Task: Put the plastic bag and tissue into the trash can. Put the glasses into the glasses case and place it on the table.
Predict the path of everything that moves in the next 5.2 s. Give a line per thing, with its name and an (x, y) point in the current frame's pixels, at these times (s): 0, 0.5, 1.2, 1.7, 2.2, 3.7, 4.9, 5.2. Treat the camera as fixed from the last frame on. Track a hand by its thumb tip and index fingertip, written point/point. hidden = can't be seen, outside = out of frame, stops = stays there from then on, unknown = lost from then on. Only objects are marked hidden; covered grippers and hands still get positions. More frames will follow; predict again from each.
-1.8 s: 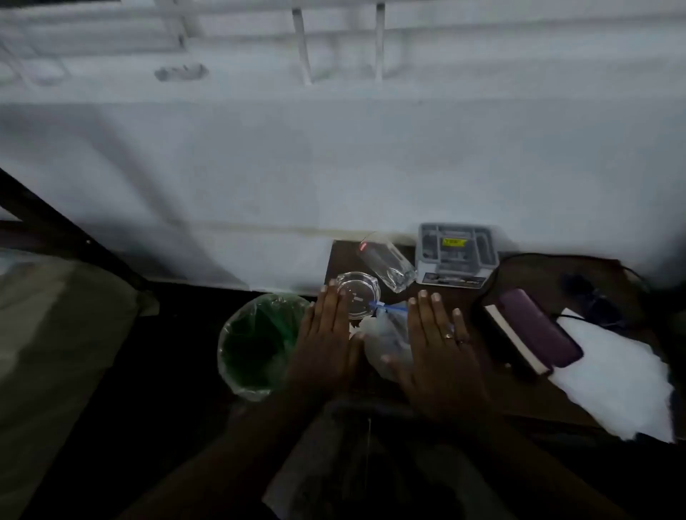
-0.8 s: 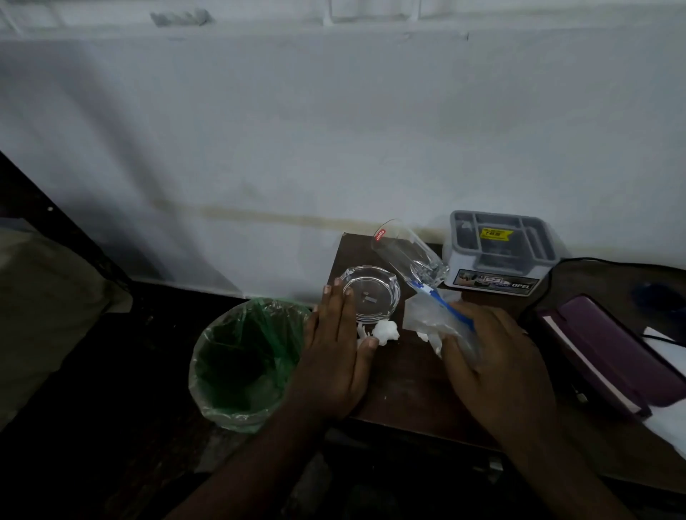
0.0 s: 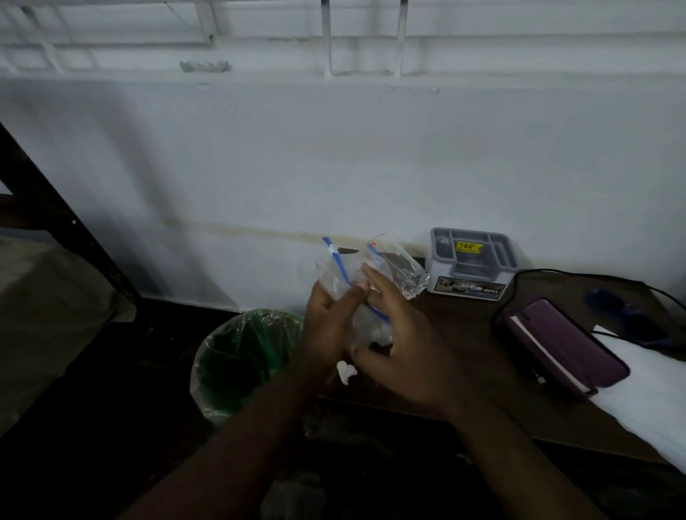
clear zip bag with blue seal: (349, 283) (310, 280) (300, 291) (292, 306) (242, 345) hidden hidden hidden
crumpled white tissue scraps: (346, 371) (346, 371) (352, 342) (350, 341) (309, 326) hidden hidden hidden
purple glasses case: (564, 347) (564, 347) (564, 347) (564, 347) (564, 347) (564, 347) (516, 324) (484, 313)
dark blue sunglasses: (629, 317) (629, 317) (629, 317) (629, 317) (629, 317) (629, 317) (629, 317) (602, 304)
left hand: (365, 286)/(361, 271) (307, 273)/(308, 261) (294, 283)/(295, 270) (287, 295)/(289, 283) (226, 321)/(241, 314) (337, 254)/(339, 271) (493, 302)/(501, 311) (455, 291)/(467, 300)
right hand: (358, 340)/(358, 270) (414, 331)/(396, 323) (346, 356)/(344, 339) (357, 346)/(349, 346) (311, 326)/(303, 323) (338, 299)/(336, 289) (539, 366)/(526, 359) (633, 292)/(636, 293)

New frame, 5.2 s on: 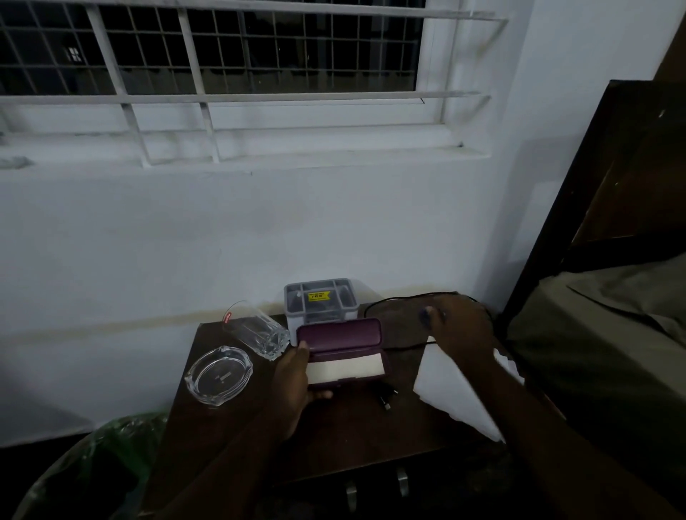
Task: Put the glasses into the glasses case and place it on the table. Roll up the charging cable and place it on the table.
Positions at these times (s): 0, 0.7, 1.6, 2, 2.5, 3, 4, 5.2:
purple glasses case: (341, 353) (337, 352) (324, 353) (328, 357) (334, 361) (358, 363) (447, 301) (444, 299)
dark blue sunglasses: (430, 317) (366, 293) (331, 367) (332, 362) hidden hidden hidden hidden
black charging cable: (418, 296) (418, 296) (418, 296) (418, 296) (418, 296) (418, 296) (418, 296) (443, 264)
left hand: (307, 341)/(320, 346) (297, 338)/(317, 342) (299, 340)/(316, 342) (275, 338)/(315, 343) (319, 360)/(309, 344) (331, 350)/(327, 344) (389, 382)/(376, 358) (368, 345)/(359, 339)
right hand: (435, 305)/(440, 304) (378, 300)/(375, 294) (341, 346)/(337, 328) (372, 311)/(360, 331) (360, 354)/(370, 337) (362, 393)/(366, 354) (432, 314)/(466, 313) (474, 283)/(471, 275)

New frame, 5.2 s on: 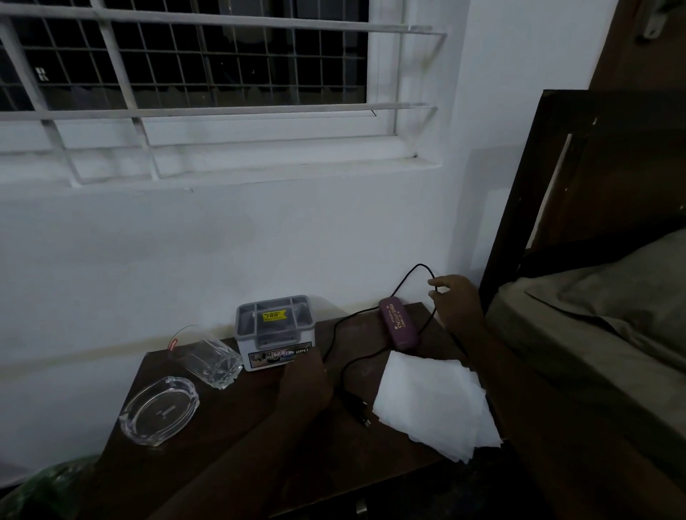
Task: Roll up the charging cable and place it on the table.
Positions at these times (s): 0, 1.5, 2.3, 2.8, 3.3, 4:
black charging cable: (407, 274) (196, 244) (152, 221) (123, 228) (86, 214) (96, 217)
left hand: (325, 365)/(317, 359) (239, 226)/(255, 232) (194, 224)/(226, 244) (153, 179)/(185, 191) (133, 163)/(166, 171) (146, 173)/(166, 183)
right hand: (434, 294)/(430, 285) (259, 273)/(262, 222) (224, 207)/(223, 213) (212, 275)/(213, 289) (199, 268)/(194, 281) (213, 282)/(203, 281)

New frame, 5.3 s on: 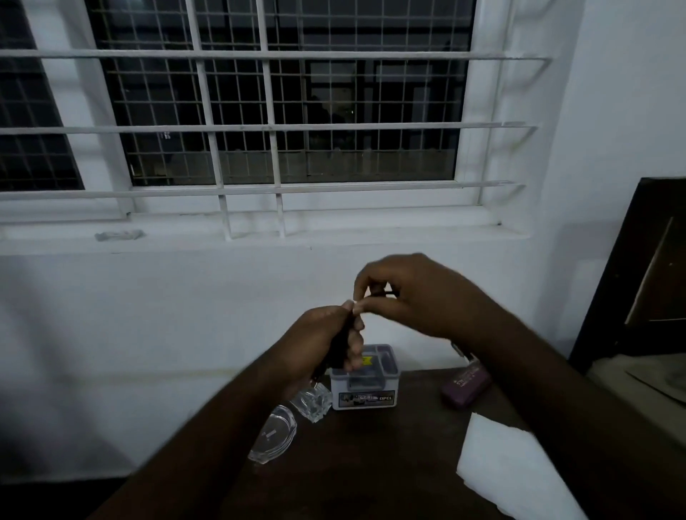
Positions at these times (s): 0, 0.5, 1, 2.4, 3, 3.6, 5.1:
black charging cable: (340, 343) (344, 322) (349, 322) (353, 333) (354, 327) (352, 328) (351, 343)
left hand: (349, 300)/(363, 330) (334, 282)/(337, 312) (355, 292)/(357, 308) (354, 297)/(350, 322) (352, 288)/(362, 311) (341, 290)/(351, 312) (358, 312)/(350, 332)
right hand: (355, 303)/(355, 300) (362, 322)/(341, 321) (359, 320)/(354, 302) (370, 326)/(369, 337) (368, 325)/(357, 328) (378, 327)/(371, 314) (359, 355)/(355, 339)

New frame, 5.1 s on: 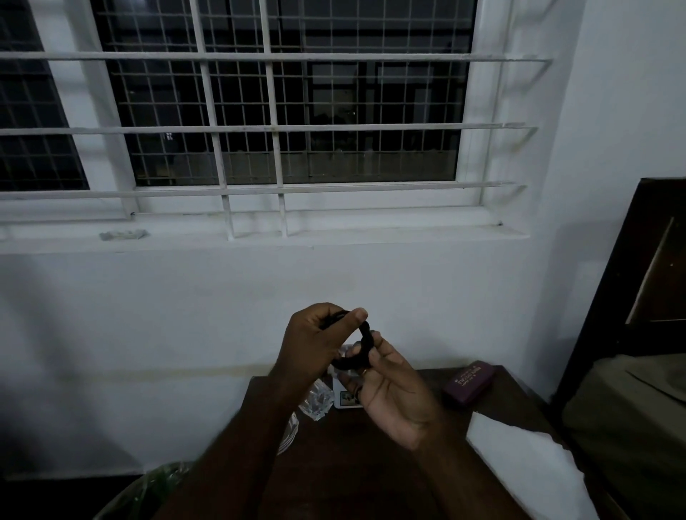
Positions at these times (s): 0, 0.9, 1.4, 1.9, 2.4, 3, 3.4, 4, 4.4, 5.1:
black charging cable: (353, 341) (355, 344) (350, 343) (349, 342) (348, 333) (416, 386) (426, 395) (416, 385) hidden hidden
storage box with gray lid and yellow sticker: (346, 388) (346, 388) (346, 388) (346, 388) (346, 388) (346, 388) (346, 388) (346, 388) (404, 373) (374, 381)
left hand: (360, 310)/(351, 330) (363, 320)/(356, 332) (358, 316)/(354, 328) (358, 313)/(352, 330) (336, 298)/(349, 315) (404, 404)/(400, 390) (425, 426)/(422, 400) (421, 415)/(437, 399) (363, 379)/(357, 352) (360, 402)/(357, 387)
right hand: (361, 352)/(357, 336) (349, 364)/(365, 340) (354, 360)/(359, 328) (351, 362)/(359, 346) (359, 352)/(360, 329) (426, 403)/(436, 393) (440, 412)/(431, 399) (432, 395)/(427, 399) (390, 381)/(382, 366) (394, 397)/(381, 376)

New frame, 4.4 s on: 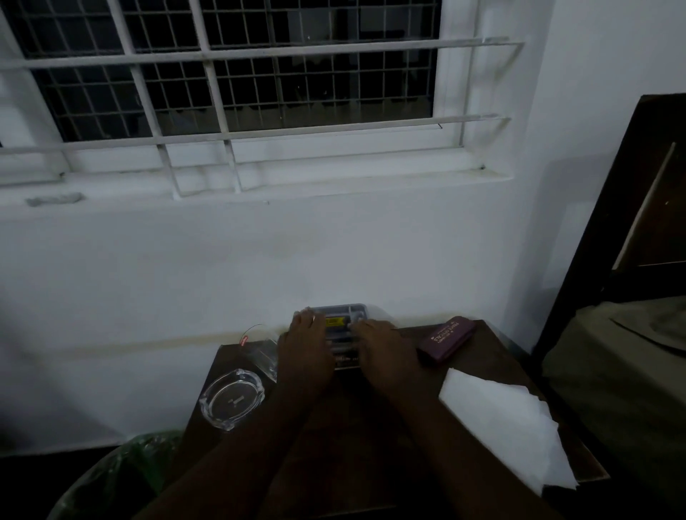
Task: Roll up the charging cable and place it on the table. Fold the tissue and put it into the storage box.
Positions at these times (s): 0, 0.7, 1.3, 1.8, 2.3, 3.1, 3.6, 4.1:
storage box with gray lid and yellow sticker: (338, 336) (337, 340) (346, 375) (337, 379) stops
white tissue sheet: (506, 423) (506, 423) (506, 423) (501, 433) (499, 432) (492, 423) (480, 420) (478, 430)
left hand: (328, 342)/(323, 313) (325, 366)/(323, 350) (321, 380)/(331, 365) (467, 448)/(465, 420) (467, 451)/(467, 419) (468, 453)/(465, 414) (469, 453)/(453, 415) (466, 456)/(450, 439)
right hand: (358, 342)/(351, 327) (362, 358)/(349, 337) (376, 377)/(361, 353) (502, 404)/(509, 390) (482, 399)/(490, 384) (482, 390)/(480, 369) (479, 413)/(475, 411) (477, 418)/(474, 386)

